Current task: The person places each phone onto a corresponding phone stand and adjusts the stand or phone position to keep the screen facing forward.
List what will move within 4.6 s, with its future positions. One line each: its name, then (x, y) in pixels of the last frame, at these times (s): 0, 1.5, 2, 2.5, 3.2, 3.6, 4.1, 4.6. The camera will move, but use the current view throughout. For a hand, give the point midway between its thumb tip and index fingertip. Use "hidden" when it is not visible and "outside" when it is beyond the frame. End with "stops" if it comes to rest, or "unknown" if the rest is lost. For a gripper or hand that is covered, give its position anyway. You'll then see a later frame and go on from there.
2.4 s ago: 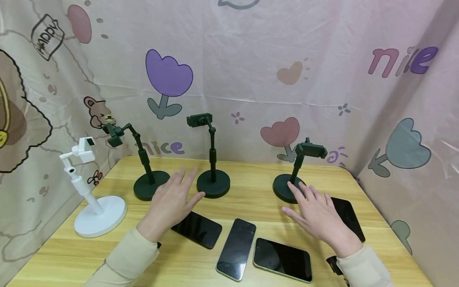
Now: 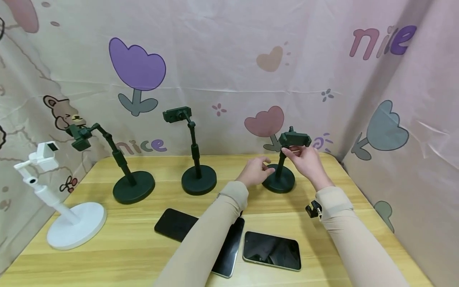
dark green phone stand: (283, 161) (271, 164) (263, 167) (252, 171) (245, 175) stops
left hand: (269, 166) (271, 169) (262, 173) (250, 178) (244, 180) stops
right hand: (283, 149) (271, 153) (262, 156) (249, 160) (241, 163) stops

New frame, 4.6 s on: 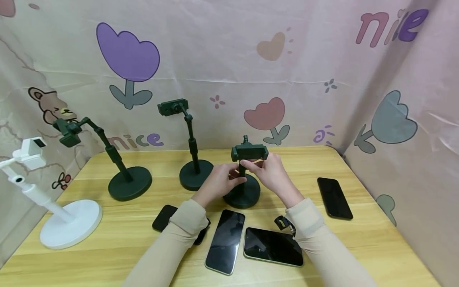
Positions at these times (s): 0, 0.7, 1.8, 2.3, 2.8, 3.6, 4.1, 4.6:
left hand: (242, 177) (242, 176) (241, 177) (240, 173) (238, 170) (235, 166) (234, 162) (233, 159)
right hand: (238, 159) (238, 159) (240, 159) (243, 159) (262, 154) (286, 156) (300, 160) (316, 165)

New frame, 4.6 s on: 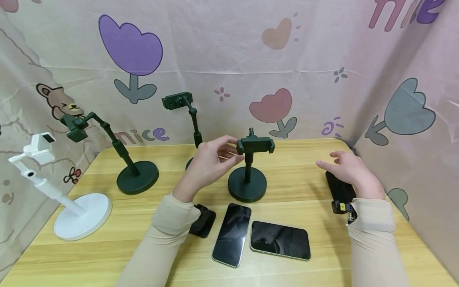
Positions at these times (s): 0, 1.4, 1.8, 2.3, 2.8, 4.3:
black smartphone: (341, 190) (339, 191) (339, 191) (337, 192) (333, 190) (313, 171)
right hand: (324, 158) (332, 186) (333, 187) (333, 185) (329, 184) (313, 160)

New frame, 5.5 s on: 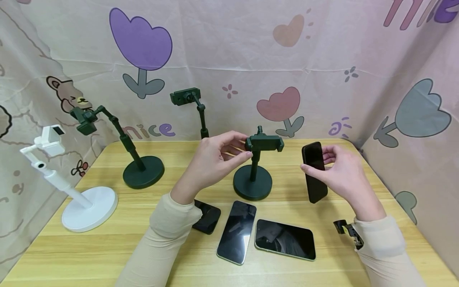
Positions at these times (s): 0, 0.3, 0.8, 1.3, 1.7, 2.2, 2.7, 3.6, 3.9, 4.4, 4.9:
black smartphone: (314, 171) (307, 176) (295, 186) (282, 193) (275, 195) (272, 197) (271, 198) (270, 196) (270, 192) (272, 183) (275, 176)
left hand: (246, 149) (245, 152) (243, 161) (248, 169) (252, 172) (257, 181) (258, 184) (257, 181) (257, 178) (255, 173) (258, 172)
right hand: (309, 160) (300, 165) (285, 177) (272, 187) (265, 193) (262, 196) (260, 196) (258, 192) (267, 192) (284, 195) (288, 193)

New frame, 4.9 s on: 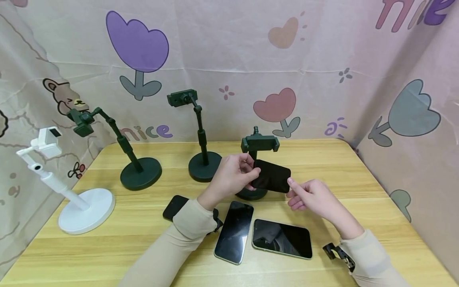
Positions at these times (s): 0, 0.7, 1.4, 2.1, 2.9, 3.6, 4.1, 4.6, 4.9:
black smartphone: (271, 176) (279, 173) (282, 171) (281, 171) (281, 171) (281, 170) (285, 168) (289, 166) (292, 164)
left hand: (255, 172) (262, 178) (268, 184) (271, 187) (270, 187) (272, 188) (268, 196) (254, 184) (248, 176)
right hand: (284, 193) (291, 180) (293, 165) (287, 159) (283, 159) (283, 158) (288, 156) (293, 154) (296, 152)

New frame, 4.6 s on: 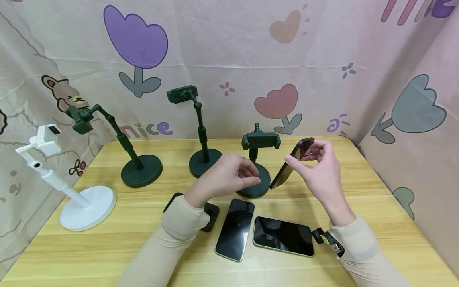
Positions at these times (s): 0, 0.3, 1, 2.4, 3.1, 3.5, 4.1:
black smartphone: (290, 163) (293, 161) (298, 158) (291, 118) (278, 123) (273, 126) (271, 128)
left hand: (255, 182) (249, 174) (243, 155) (243, 145) stops
right hand: (295, 151) (297, 150) (305, 146) (297, 105) (282, 113) (276, 115) (272, 114)

